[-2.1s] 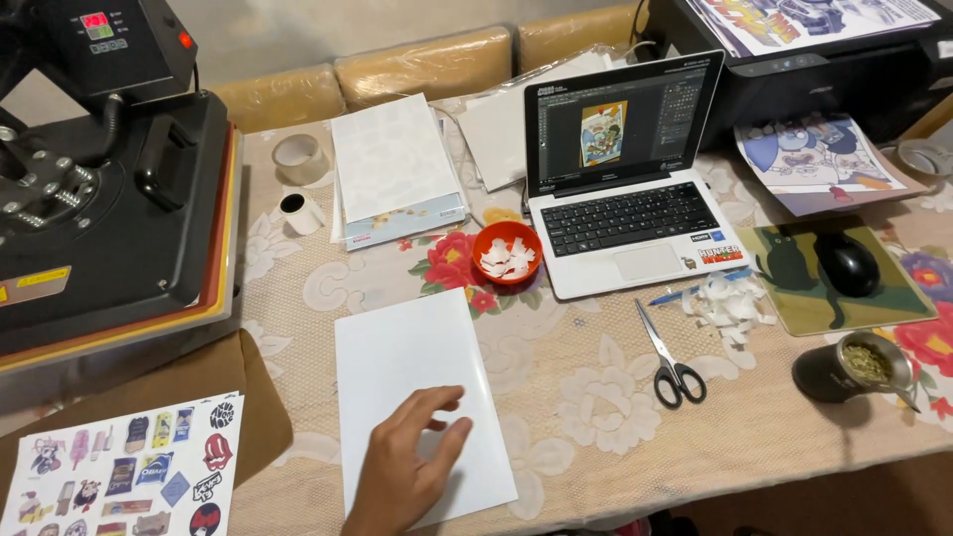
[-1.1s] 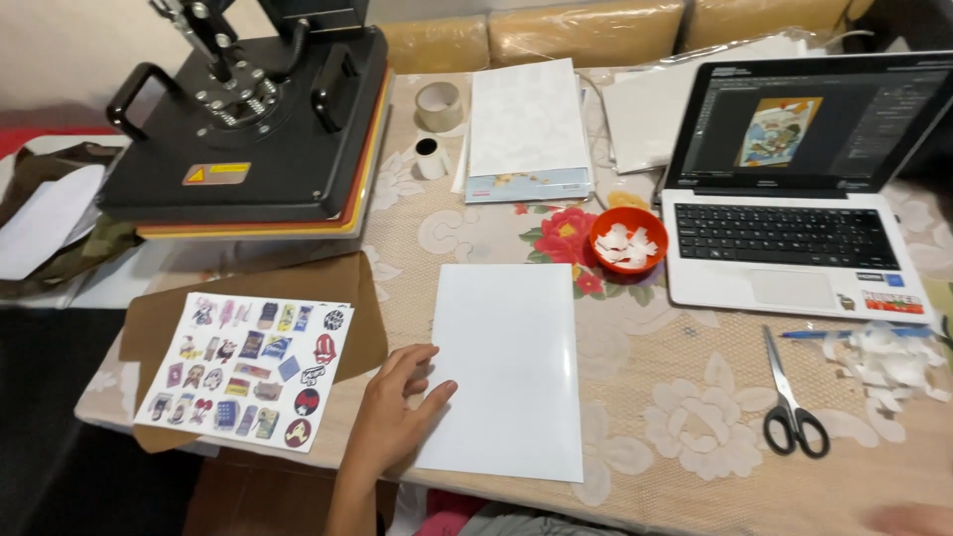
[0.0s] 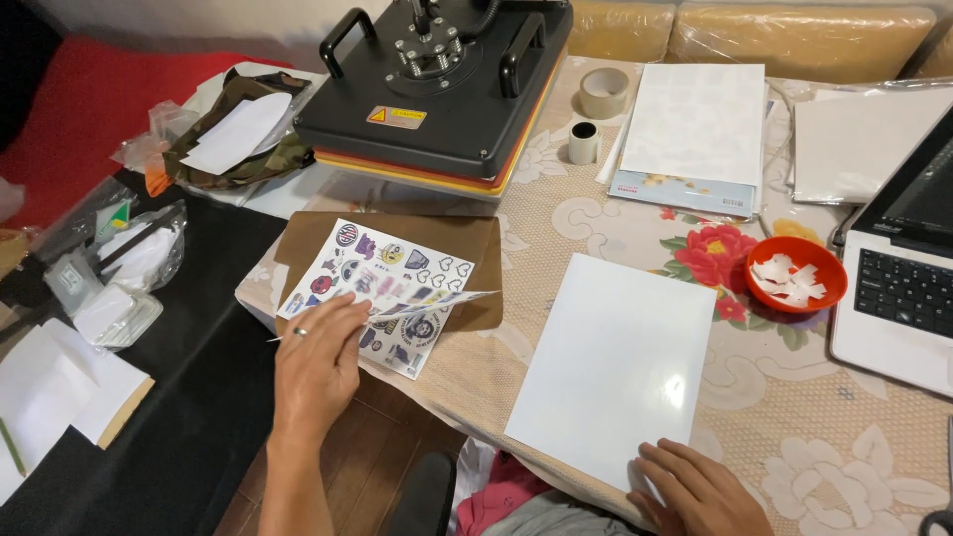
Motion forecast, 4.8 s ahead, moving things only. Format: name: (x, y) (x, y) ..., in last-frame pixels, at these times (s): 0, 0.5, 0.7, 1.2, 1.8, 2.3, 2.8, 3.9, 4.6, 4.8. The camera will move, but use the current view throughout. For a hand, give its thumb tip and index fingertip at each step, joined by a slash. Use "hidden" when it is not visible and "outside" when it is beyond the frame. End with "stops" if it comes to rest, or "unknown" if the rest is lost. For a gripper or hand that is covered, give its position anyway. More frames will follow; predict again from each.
printed sticker sheet with snack and round logo designs: (390, 313) (610, 229) (699, 221) (616, 368) (620, 369) (620, 371) (637, 364) (693, 321) (717, 279) (757, 243)
left hand: (358, 330)/(370, 312) (557, 158)/(563, 91) (627, 101)/(624, 51) (584, 289)/(561, 248) (594, 316)/(585, 262) (604, 310)/(598, 261) (622, 270)/(633, 231) (618, 334)/(621, 324) (624, 312)/(628, 293) (634, 275)/(640, 239)
right hand: (638, 494)/(642, 461) (673, 443)/(708, 355) (675, 403)/(711, 366) (669, 416)/(701, 368) (597, 509)/(606, 436) (599, 507)/(620, 442) (667, 436)/(721, 362) (732, 367)/(769, 345) (731, 370)/(767, 334) (760, 356)/(806, 320)

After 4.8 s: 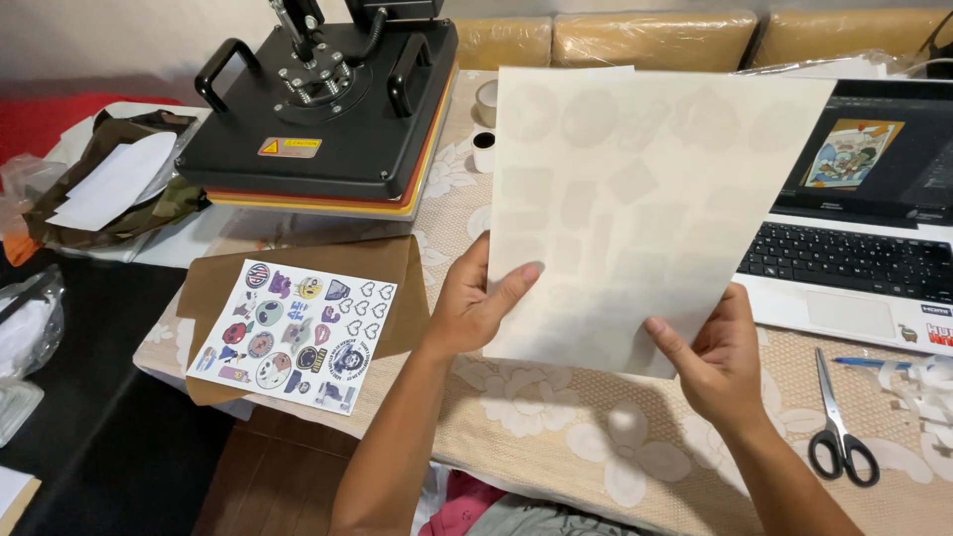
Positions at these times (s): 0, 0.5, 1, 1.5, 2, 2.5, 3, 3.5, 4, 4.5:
printed sticker sheet with snack and round logo designs: (628, 226) (616, 192) (569, 351) (574, 368) (574, 366) (573, 366) (575, 367) (577, 359) stops
small strip of white tape: hidden hidden hidden hidden hidden hidden (682, 230) (665, 238) (635, 252) (641, 244)
left hand: (532, 271)/(534, 236) (529, 225)/(519, 171) (512, 298)/(509, 270) (516, 307)/(515, 281) (515, 305)/(511, 278) (518, 304)/(509, 270) (513, 298)/(499, 257) (628, 277)/(622, 229) (628, 265)/(629, 234) (633, 255)/(632, 216)
right hand: (656, 326)/(688, 287) (669, 289)/(698, 247) (622, 396)/(630, 356) (691, 291)/(697, 268) (665, 267)/(668, 252) (674, 253)/(671, 233) (691, 233)/(684, 214) (675, 229)/(692, 211) (655, 249)/(669, 235) (657, 244)/(656, 230)

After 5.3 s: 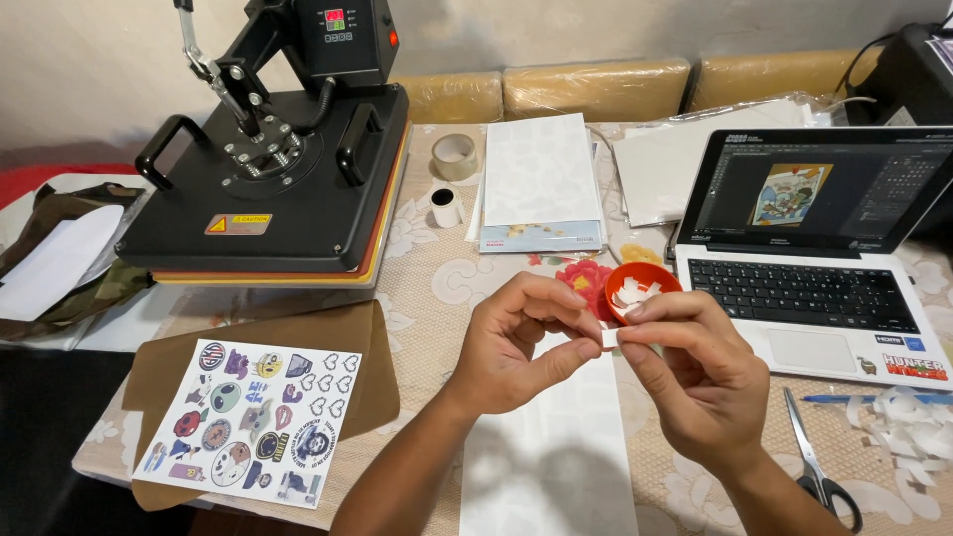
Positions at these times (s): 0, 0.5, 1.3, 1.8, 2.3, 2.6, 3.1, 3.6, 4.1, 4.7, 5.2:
small strip of white tape: (609, 338) (605, 346) (608, 347) (611, 351) (614, 351) (613, 351) (615, 352) (616, 354) stops
left hand: (592, 350)/(578, 307) (593, 353)/(575, 310) (598, 351)/(569, 321) (599, 352)/(561, 329) (603, 362)/(563, 335) (603, 364)/(562, 332) (603, 365)/(560, 333) (606, 367)/(557, 334) (606, 368)/(558, 333) (607, 377)/(557, 337) (606, 376)/(559, 340)
right hand: (631, 348)/(626, 334) (629, 350)/(620, 342) (629, 350)/(623, 345) (631, 359)/(626, 350) (635, 356)/(630, 352) (636, 358)/(628, 352) (637, 359)/(630, 353) (641, 360)/(631, 353) (639, 365)/(631, 358) stops

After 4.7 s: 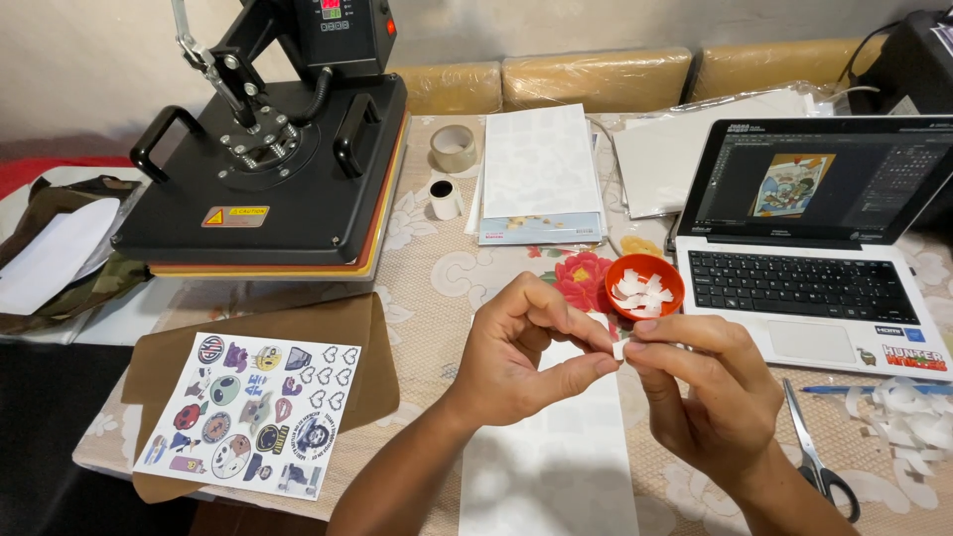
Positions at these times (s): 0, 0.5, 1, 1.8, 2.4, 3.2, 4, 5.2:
small strip of white tape: (619, 350) (621, 353) (621, 355) (622, 357) (624, 358) (620, 358) (622, 365) (629, 367)
left hand: (609, 370)/(559, 330) (608, 369)/(561, 333) (607, 371)/(563, 331) (608, 371)/(564, 333) (612, 372)/(564, 339) (615, 371)/(570, 336) (614, 380)/(574, 340) (623, 391)/(584, 346)
right hand: (646, 357)/(637, 351) (647, 360)/(637, 354) (651, 364)/(640, 356) (650, 366)/(640, 359) (630, 375)/(642, 360) (632, 364)/(637, 358) (631, 370)/(641, 365) (646, 372)/(649, 364)

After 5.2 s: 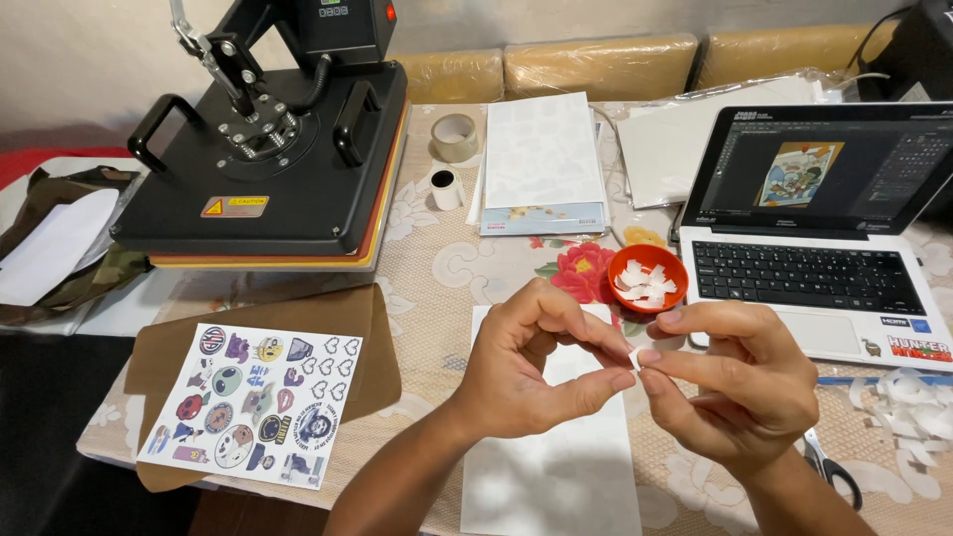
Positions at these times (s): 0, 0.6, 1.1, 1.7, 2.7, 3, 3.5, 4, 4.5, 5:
printed sticker sheet with snack and round logo designs: (548, 438) (548, 438) (548, 438) (548, 438) (548, 438) (559, 410) (561, 404) (570, 391) (575, 323) (568, 312)
small strip of white tape: (634, 359) (633, 358) (622, 386) (676, 360) (643, 392) (588, 480) (598, 486) (599, 446) (600, 403) (624, 377)
left hand: (628, 383)/(589, 338) (628, 369)/(586, 337) (613, 389)/(606, 371) (579, 263)/(588, 242) (545, 302)/(533, 278) (509, 353)/(500, 306) (511, 324)/(508, 302) (501, 324)/(501, 300) (506, 337)/(513, 325) (493, 312)/(503, 298)
right hand: (651, 365)/(655, 356) (649, 363)/(652, 356) (631, 399)/(634, 381) (698, 359)/(691, 359) (663, 388)/(639, 379) (601, 482)/(578, 473) (610, 463)/(584, 450) (634, 374)/(617, 337) (621, 391)/(624, 334) (644, 357)/(633, 316)

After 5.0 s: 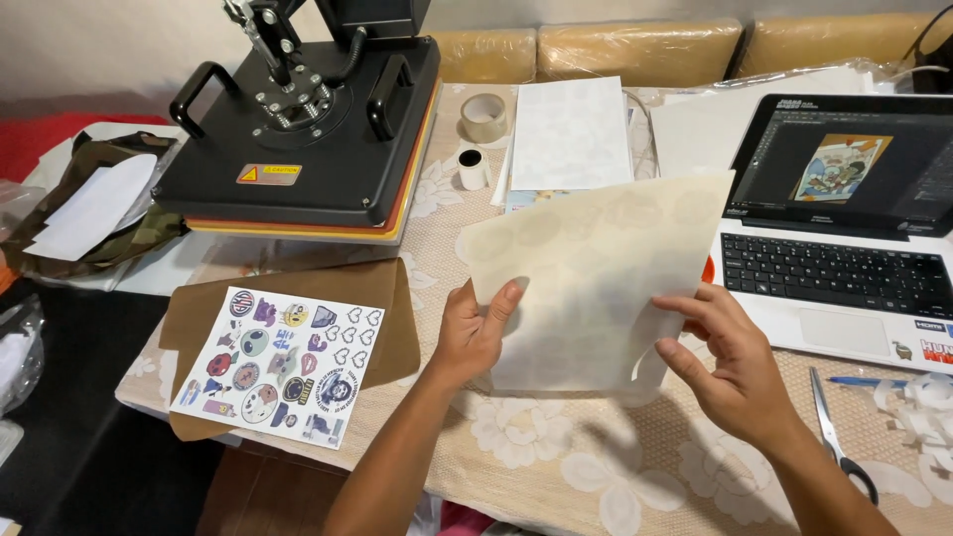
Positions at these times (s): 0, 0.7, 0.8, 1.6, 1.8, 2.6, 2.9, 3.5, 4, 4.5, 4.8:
printed sticker sheet with snack and round logo designs: (593, 290) hidden hidden (671, 361) (657, 356) (677, 367) (683, 392) (693, 411) (690, 417) (681, 419) (680, 426)
small strip of white tape: (642, 362) hidden hidden (644, 222) (645, 221) (657, 250) (667, 254) (676, 272) (680, 278) (675, 290) hidden
left hand: (515, 290)/(526, 277) (600, 415)/(620, 401) (597, 406)/(616, 397) (564, 334)/(568, 338) (567, 326)/(536, 359) (579, 339)/(595, 329) (585, 351)/(601, 330) (599, 359)/(615, 352) (602, 363)/(612, 361) (604, 372)/(625, 353) (603, 373)/(620, 346)
right hand: (664, 343)/(656, 302) (717, 302)/(702, 235) (719, 311)/(701, 238) (668, 197)/(662, 191) (671, 230)/(655, 223) (653, 279)/(638, 247) (662, 284)/(654, 244) (696, 288)/(684, 275) (690, 268)/(656, 261) (661, 313)/(680, 301) (650, 278)/(653, 276)

